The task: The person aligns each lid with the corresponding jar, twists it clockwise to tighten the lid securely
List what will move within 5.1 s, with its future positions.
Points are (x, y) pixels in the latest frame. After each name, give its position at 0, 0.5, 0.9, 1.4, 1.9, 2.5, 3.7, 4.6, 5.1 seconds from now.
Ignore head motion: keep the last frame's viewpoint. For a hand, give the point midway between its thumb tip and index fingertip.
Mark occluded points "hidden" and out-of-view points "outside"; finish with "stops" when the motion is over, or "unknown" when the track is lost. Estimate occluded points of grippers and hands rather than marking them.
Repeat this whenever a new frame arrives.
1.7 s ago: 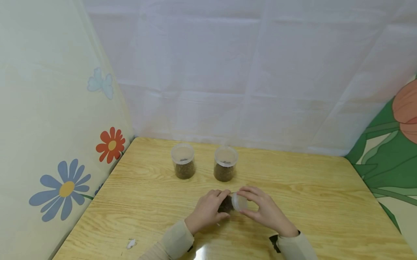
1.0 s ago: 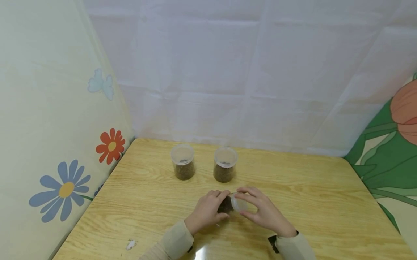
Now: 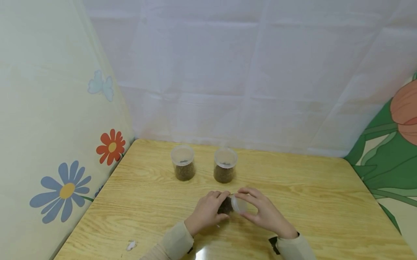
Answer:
small clear jar with dark contents: (225, 206) (224, 205) (224, 205) (224, 205) (223, 205) (223, 205) hidden (228, 203) (233, 203)
small translucent round lid: (239, 204) (239, 204) (238, 203) (238, 204) (238, 203) (238, 202) (238, 201) (236, 197) (236, 197)
right hand: (240, 207) (239, 206) (239, 207) (238, 206) (239, 206) (237, 203) (237, 202) (259, 205) (277, 210)

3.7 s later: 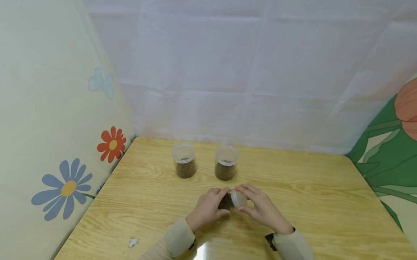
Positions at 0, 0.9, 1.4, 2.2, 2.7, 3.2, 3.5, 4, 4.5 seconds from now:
small clear jar with dark contents: hidden (229, 201) (234, 201) (252, 189) (264, 180) (272, 171) (272, 168) (271, 167) (269, 170)
small translucent round lid: (239, 199) (237, 195) (237, 194) (255, 181) (267, 173) (275, 165) (274, 162) stops
right hand: (238, 200) (260, 203) (278, 208) (290, 208) (296, 210) (298, 212) (300, 213) (301, 215) (298, 215)

